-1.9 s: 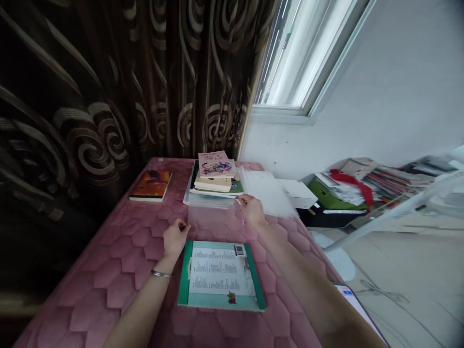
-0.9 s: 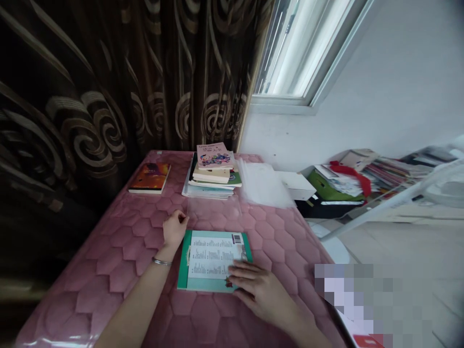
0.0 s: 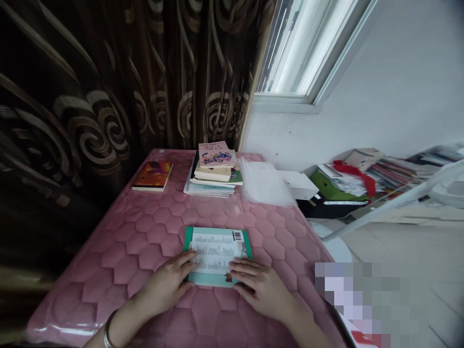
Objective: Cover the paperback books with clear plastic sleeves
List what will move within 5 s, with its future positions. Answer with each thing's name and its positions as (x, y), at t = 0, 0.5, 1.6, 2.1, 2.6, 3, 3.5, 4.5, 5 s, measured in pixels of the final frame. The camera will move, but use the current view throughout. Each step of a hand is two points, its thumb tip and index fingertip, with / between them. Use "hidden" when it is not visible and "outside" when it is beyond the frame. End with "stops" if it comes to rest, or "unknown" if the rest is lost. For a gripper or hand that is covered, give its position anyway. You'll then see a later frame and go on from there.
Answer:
clear plastic book sleeve: (215, 212) (215, 212) (215, 212) (215, 212) (213, 207) (212, 204) stops
left hand: (187, 282)/(200, 267) (188, 280)/(200, 266) (187, 230)/(187, 224) (186, 206)/(185, 207) unknown
right hand: (236, 285)/(227, 276) (237, 284)/(228, 278) (246, 242)/(233, 232) (200, 238)/(197, 218) (194, 252)/(197, 222) (197, 249)/(192, 229) stops

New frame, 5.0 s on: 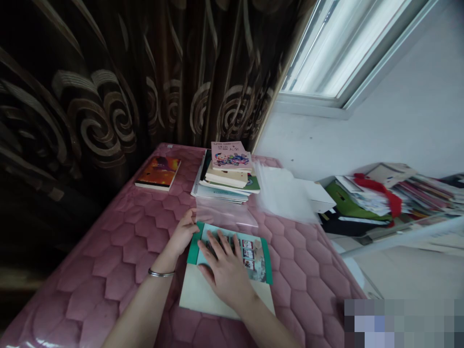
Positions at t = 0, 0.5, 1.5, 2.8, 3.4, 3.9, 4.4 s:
green paperback book: (228, 272) (227, 270) (228, 266) (228, 263) stops
left hand: (199, 232)/(202, 213) (208, 229)/(203, 214) (207, 222)/(201, 212) (209, 224)/(199, 209) (208, 227)/(199, 209) (208, 227)/(199, 211) (207, 222)/(199, 215)
right hand: (203, 264)/(198, 242) (203, 262)/(199, 239) (246, 235)/(252, 220) (249, 231)/(256, 220) (253, 229)/(254, 225) (254, 228)/(255, 227) (253, 229)/(252, 235)

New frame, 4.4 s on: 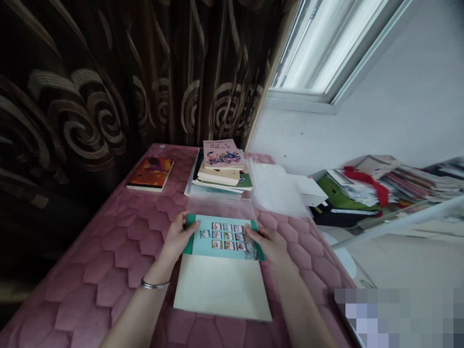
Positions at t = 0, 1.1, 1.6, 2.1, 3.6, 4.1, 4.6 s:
green paperback book: (221, 261) (221, 256) (221, 254) (222, 252) (221, 248) stops

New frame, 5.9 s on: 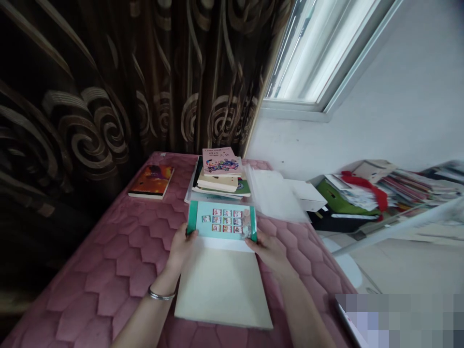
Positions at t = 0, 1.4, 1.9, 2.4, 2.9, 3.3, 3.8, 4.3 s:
left hand: (195, 231)/(194, 230) (194, 232)/(191, 236) (193, 232)/(190, 233) (193, 232)/(188, 227) (192, 232)/(197, 231) (211, 248)/(203, 233) (212, 250)/(206, 234) (211, 248)/(209, 232)
right hand: (246, 238)/(244, 241) (248, 239)/(246, 240) (247, 237)/(245, 241) (244, 236)/(244, 237) (244, 238)/(237, 232) (244, 238)/(239, 232) (186, 231)/(186, 220) (179, 239)/(185, 224)

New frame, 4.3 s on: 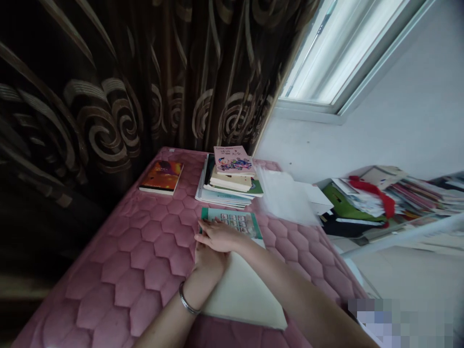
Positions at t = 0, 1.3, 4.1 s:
left hand: (224, 245)/(221, 229) (210, 216)/(211, 212) (258, 240)/(255, 226)
right hand: (194, 235)/(198, 220) (223, 219)/(215, 210) (258, 233)/(252, 214)

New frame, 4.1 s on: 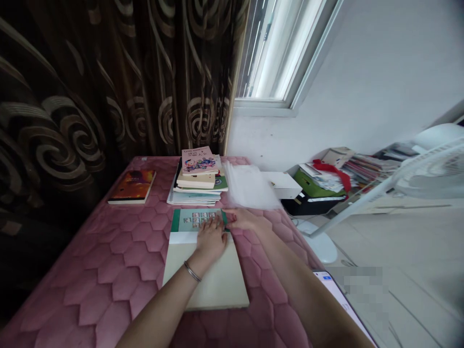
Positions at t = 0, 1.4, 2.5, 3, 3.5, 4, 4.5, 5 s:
clear plastic book sleeve: (200, 220) (201, 221) (199, 221) (200, 221) (201, 220) (202, 220) (217, 228) (234, 247)
left hand: (225, 233)/(223, 221) (227, 235)/(225, 231) (225, 244)/(223, 232) (225, 243)/(222, 231) (225, 276)/(219, 247) (206, 305)/(212, 284) (173, 304)/(181, 290) (157, 247)/(168, 245)

